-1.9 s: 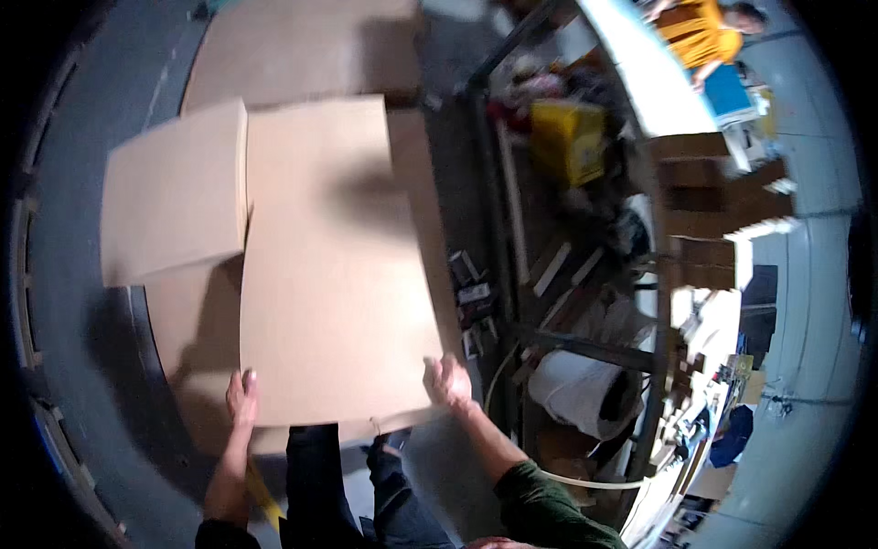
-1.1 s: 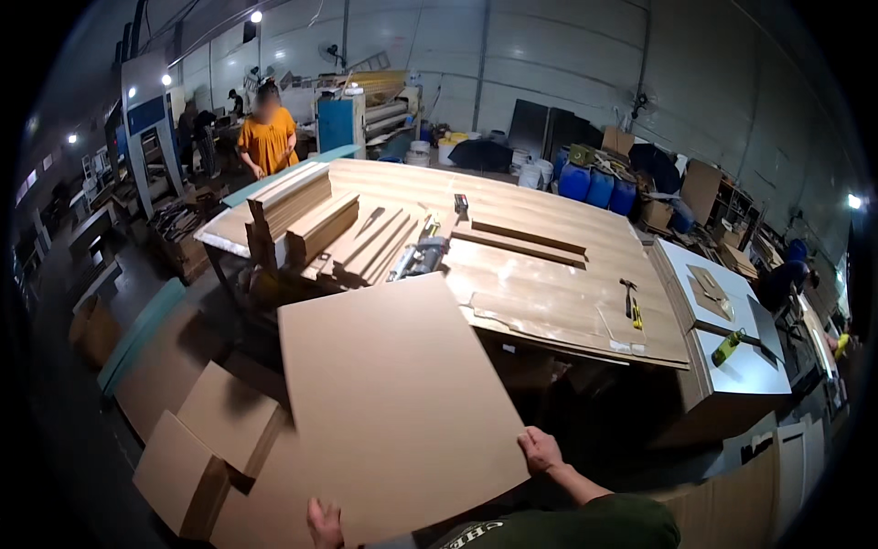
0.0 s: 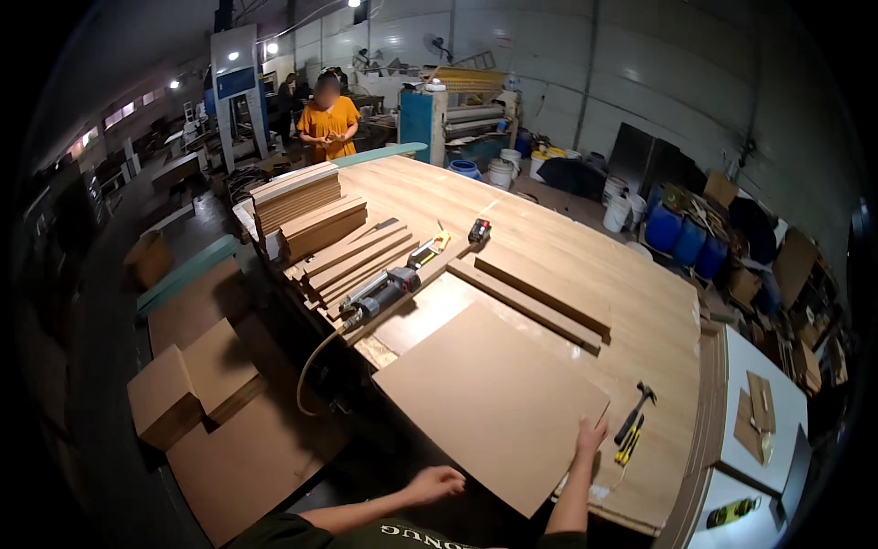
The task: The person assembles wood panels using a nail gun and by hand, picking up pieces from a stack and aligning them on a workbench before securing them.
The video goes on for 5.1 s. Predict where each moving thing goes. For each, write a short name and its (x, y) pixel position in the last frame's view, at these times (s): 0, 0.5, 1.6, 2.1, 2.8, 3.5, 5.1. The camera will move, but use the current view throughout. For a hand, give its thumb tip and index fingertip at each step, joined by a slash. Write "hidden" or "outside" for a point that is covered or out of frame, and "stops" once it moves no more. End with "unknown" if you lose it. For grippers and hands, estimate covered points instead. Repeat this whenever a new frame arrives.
large square MDF panel: (494, 401) (500, 382) (501, 353) (497, 345) (497, 345) (504, 364) (475, 369)
narrow MDF strip: (546, 291) (546, 291) (546, 291) (546, 291) (546, 291) (546, 291) (517, 311)
left hand: (460, 479)/(459, 476) (420, 377)/(416, 354) (428, 353)/(415, 333) (429, 353)/(416, 333) (427, 352)/(413, 332) (417, 353)/(408, 328) (485, 355)/(490, 332)
right hand: (581, 418)/(604, 417) (572, 437)/(599, 440) (573, 398)/(588, 399) (576, 396)/(581, 402) (574, 389)/(582, 396) (572, 412)/(593, 409) (540, 325)/(543, 325)

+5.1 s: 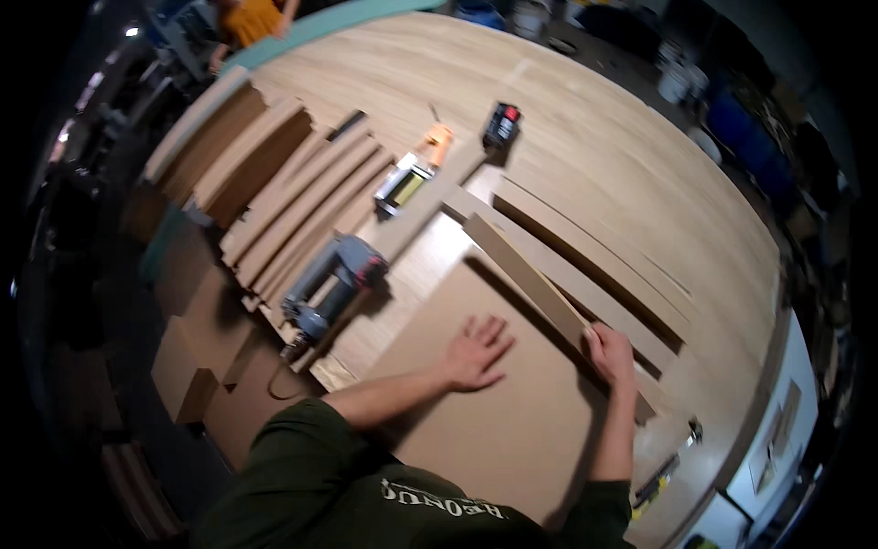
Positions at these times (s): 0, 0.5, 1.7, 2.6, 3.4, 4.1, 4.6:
narrow MDF strip: (556, 305) (549, 310) (527, 326) (503, 303) stops
left hand: (500, 373)/(511, 334) (484, 266)/(463, 239) (467, 300)/(454, 265) (466, 283)/(464, 276) (468, 287)/(465, 279) stops
right hand: (586, 339)/(591, 333) (567, 348)/(588, 324) (559, 372)/(580, 341) (512, 328)/(523, 300) stops

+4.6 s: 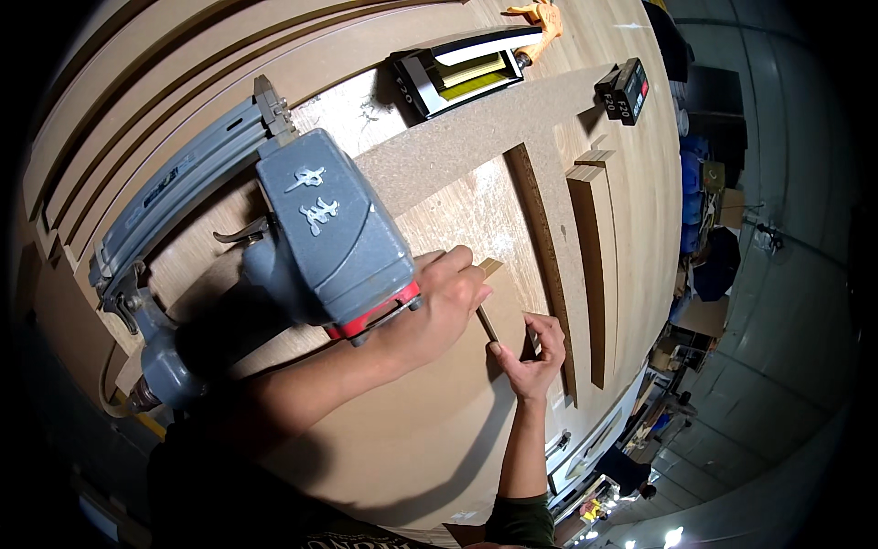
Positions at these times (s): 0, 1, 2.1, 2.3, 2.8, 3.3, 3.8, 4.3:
left hand: (480, 293)/(472, 285) (467, 301)/(493, 256) (466, 300)/(482, 257) (474, 298)/(476, 277) (476, 292)/(469, 287) (474, 297)/(469, 288) (473, 301)/(471, 287) (470, 304)/(475, 281)
right hand: (491, 343)/(519, 318) (490, 342)/(517, 314) (487, 340)/(514, 311) (492, 341)/(517, 313) (491, 342)/(519, 311) (490, 337)/(519, 302) stops

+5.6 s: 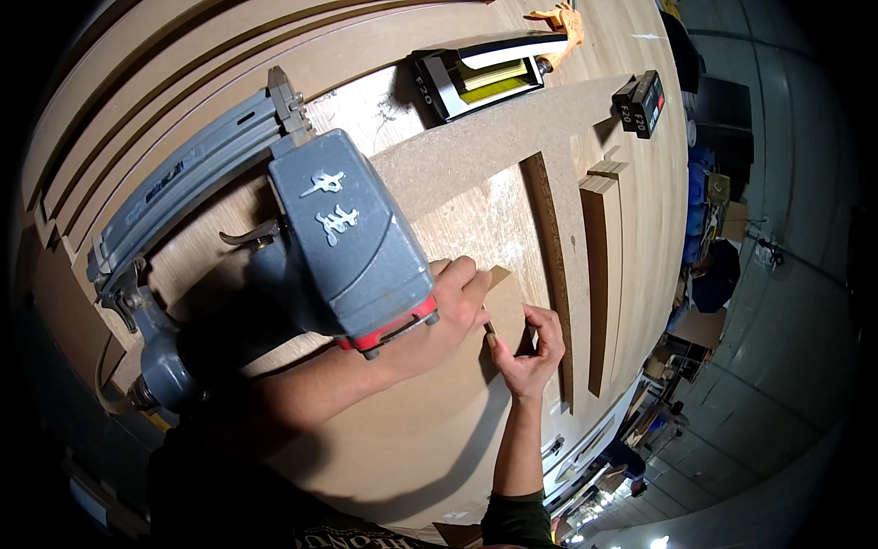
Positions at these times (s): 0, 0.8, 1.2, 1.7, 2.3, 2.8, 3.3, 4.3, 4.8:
narrow MDF strip: (509, 324) (527, 378) (512, 367) (511, 365) (510, 363) (535, 395) stops
grey pneumatic nail gun: (277, 254) (220, 181) (315, 281) (497, 277) (369, 338) (308, 382) (333, 354) (366, 421) (362, 419)
left hand: (475, 314)/(482, 279) (253, 273)/(233, 164) (383, 385)/(369, 339) (528, 344)/(516, 340) (421, 416)/(409, 389) (333, 449)/(353, 414) (349, 426)/(369, 394) (374, 457)/(397, 440) (374, 457)/(394, 432)
right hand: (489, 335)/(519, 306) (483, 314)/(504, 290) (473, 303)/(497, 280) (468, 300)/(493, 278) (467, 300)/(492, 276) (434, 457)/(467, 448) (392, 513)/(406, 509) (526, 428)/(547, 411) (531, 424)/(546, 409)

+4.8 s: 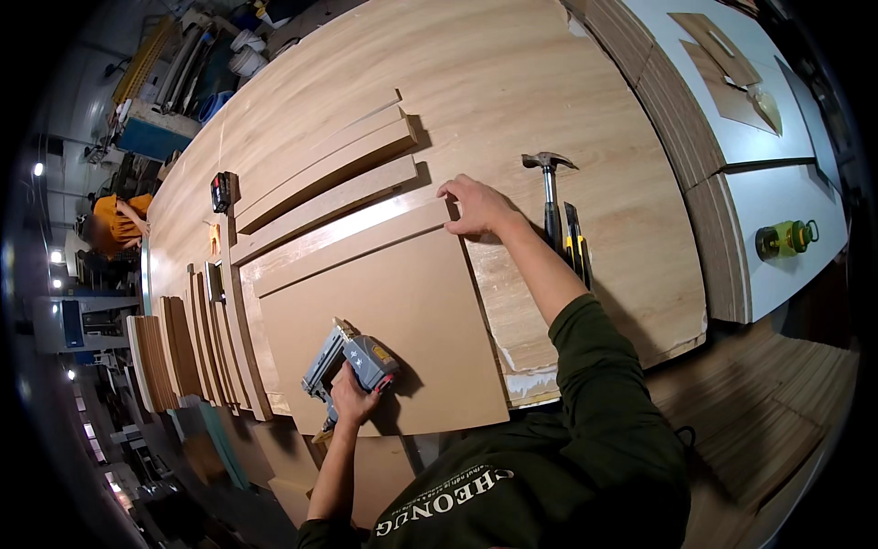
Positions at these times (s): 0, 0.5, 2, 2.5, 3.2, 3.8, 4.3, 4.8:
grey pneumatic nail gun: (347, 368) (347, 367) (377, 228) (378, 230) (377, 228) (375, 233) (322, 264) (323, 264)
left hand: (381, 384)/(349, 358) (381, 384)/(347, 357) (390, 226)/(384, 226) (390, 226)/(383, 229) (388, 226)/(381, 229) (386, 229)/(378, 230) (331, 260)/(326, 261) (332, 261)/(328, 261)
right hand: (449, 224)/(444, 198) (448, 225)/(444, 198) (450, 206)/(442, 198) (453, 211)/(440, 198) (447, 213)/(440, 198) (456, 212)/(443, 197) (434, 230)/(434, 202) (419, 231)/(425, 205)

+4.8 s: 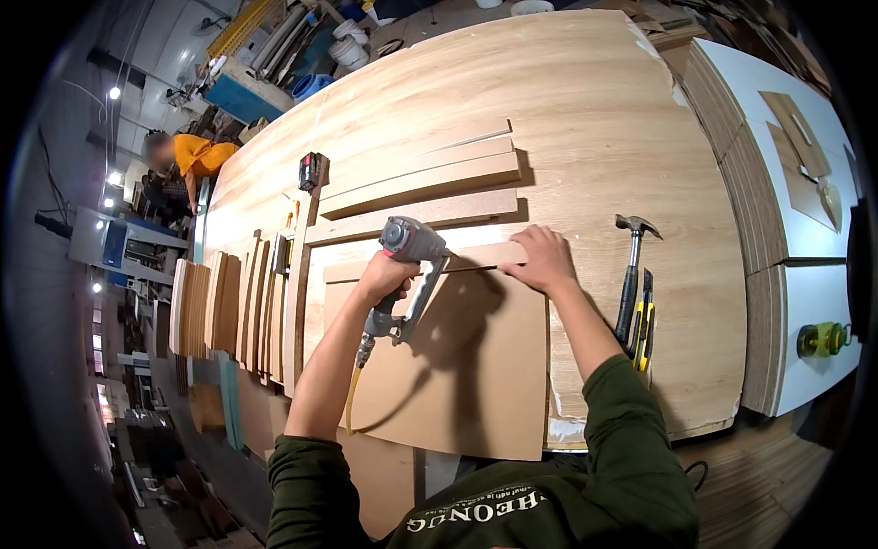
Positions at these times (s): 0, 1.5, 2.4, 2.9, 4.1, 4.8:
grey pneumatic nail gun: (407, 270) (358, 279) (326, 286) (326, 291) (288, 337) (275, 351)
left hand: (418, 270)/(413, 269) (367, 275)/(364, 276) (335, 281)/(333, 283) (336, 287)/(333, 289) (312, 337)/(292, 320) (322, 439)/(302, 434)
right hand: (506, 263)/(516, 240) (537, 249)/(549, 224) (541, 249)/(554, 221) unknown

